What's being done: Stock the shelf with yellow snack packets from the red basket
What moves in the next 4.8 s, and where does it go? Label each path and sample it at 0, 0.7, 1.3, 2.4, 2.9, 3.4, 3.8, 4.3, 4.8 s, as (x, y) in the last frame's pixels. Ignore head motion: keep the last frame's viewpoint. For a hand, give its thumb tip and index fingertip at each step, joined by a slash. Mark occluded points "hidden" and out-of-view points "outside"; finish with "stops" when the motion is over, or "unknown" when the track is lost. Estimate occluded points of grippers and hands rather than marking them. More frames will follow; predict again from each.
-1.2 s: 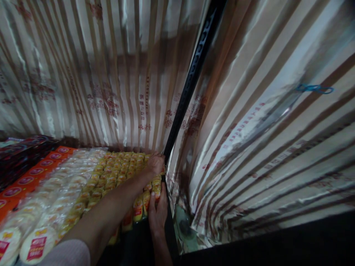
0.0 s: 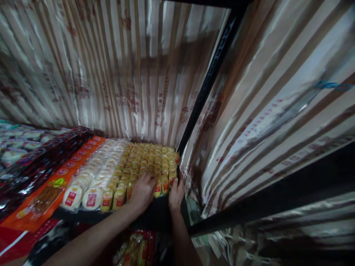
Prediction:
yellow snack packet: (146, 197) (142, 199) (175, 162) (180, 158) (177, 161) (177, 161) (177, 161) hidden hidden
yellow snack packet: hidden hidden hidden hidden hidden (130, 192) (141, 188) (180, 159) (181, 163)
left hand: (154, 185)/(157, 185) (141, 198)/(147, 199) (173, 160)/(176, 153) (183, 157)/(183, 158) (138, 180)/(140, 181) (131, 190)/(134, 187) (137, 184)/(139, 187) (179, 156)/(183, 154) (179, 163)/(182, 165)

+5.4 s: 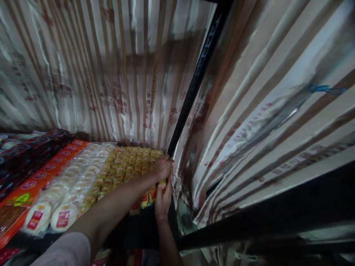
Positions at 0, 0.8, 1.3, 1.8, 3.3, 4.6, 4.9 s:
yellow snack packet: hidden (98, 208) (119, 196) (170, 169) (168, 168) (161, 177) (161, 177)
left hand: (169, 166)/(173, 165) (90, 230)/(96, 212) (115, 204)/(115, 188) (169, 172)/(170, 163) (169, 173)/(170, 174) outside (67, 236)/(74, 216)
right hand: (161, 185)/(169, 176) (100, 220)/(105, 206) (123, 207)/(126, 195) (173, 175)/(176, 168) (165, 187)/(171, 178) unknown

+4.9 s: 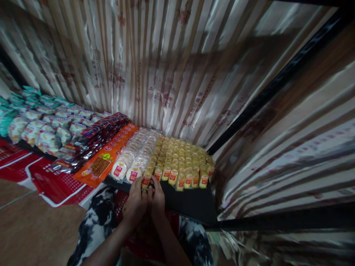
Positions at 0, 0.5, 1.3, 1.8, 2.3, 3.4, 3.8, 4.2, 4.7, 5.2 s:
yellow snack packet: (146, 181) (154, 181) (213, 172) (214, 175) (213, 179) (212, 176) stops
yellow snack packet: hidden (148, 175) (148, 175) (148, 175) (148, 175) (148, 175) (148, 175) (150, 173) (149, 174) (167, 173)
left hand: (143, 189)/(144, 178) (156, 187)/(152, 179) (216, 168)/(218, 162) (217, 174)/(218, 170) (216, 176)/(217, 174) (210, 187)/(211, 190) (161, 190)/(162, 181) (146, 180)/(147, 169) (147, 177)/(147, 169) (169, 177)/(168, 166)
right hand: (152, 188)/(151, 177) (161, 187)/(159, 176) (208, 188)/(210, 180) (207, 189)/(206, 181) (213, 188)/(216, 181) (211, 188)/(210, 180) (185, 188)/(182, 179) (157, 181)/(153, 170) (155, 180)/(152, 170) (174, 183)/(174, 173)

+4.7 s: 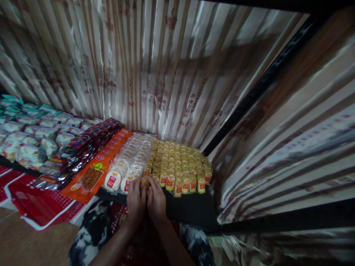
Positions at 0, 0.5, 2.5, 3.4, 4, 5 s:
yellow snack packet: (145, 182) (164, 180) (212, 184) (209, 183) (209, 183) hidden
yellow snack packet: (156, 185) (156, 185) (156, 185) (155, 188) (200, 191) (212, 187)
left hand: (143, 185)/(142, 176) (165, 185)/(164, 173) (214, 192)/(220, 188) (154, 193)/(148, 185) (198, 195)/(195, 186) (209, 192)/(211, 183)
right hand: (152, 189)/(147, 177) (171, 190)/(170, 179) unknown

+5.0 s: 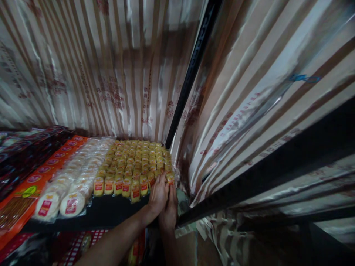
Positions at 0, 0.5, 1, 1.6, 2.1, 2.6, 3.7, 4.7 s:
left hand: (165, 185)/(168, 175) (158, 190)/(164, 182) (157, 191)/(161, 178) (158, 193)/(163, 181) (156, 201)/(154, 187) (155, 200)/(155, 185) (154, 201)/(155, 186) (150, 204)/(147, 188)

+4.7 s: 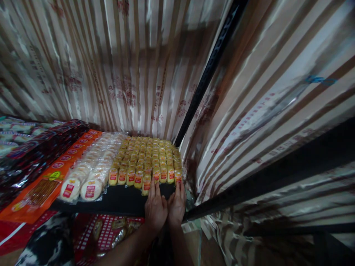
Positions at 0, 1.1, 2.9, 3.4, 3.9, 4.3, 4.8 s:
yellow snack packet: hidden hidden hidden hidden hidden (108, 240) (124, 232)
left hand: (161, 197)/(158, 182) (145, 211)/(147, 196) unknown
right hand: (174, 196)/(178, 182) (172, 196)/(170, 184) (123, 242)/(118, 229) unknown

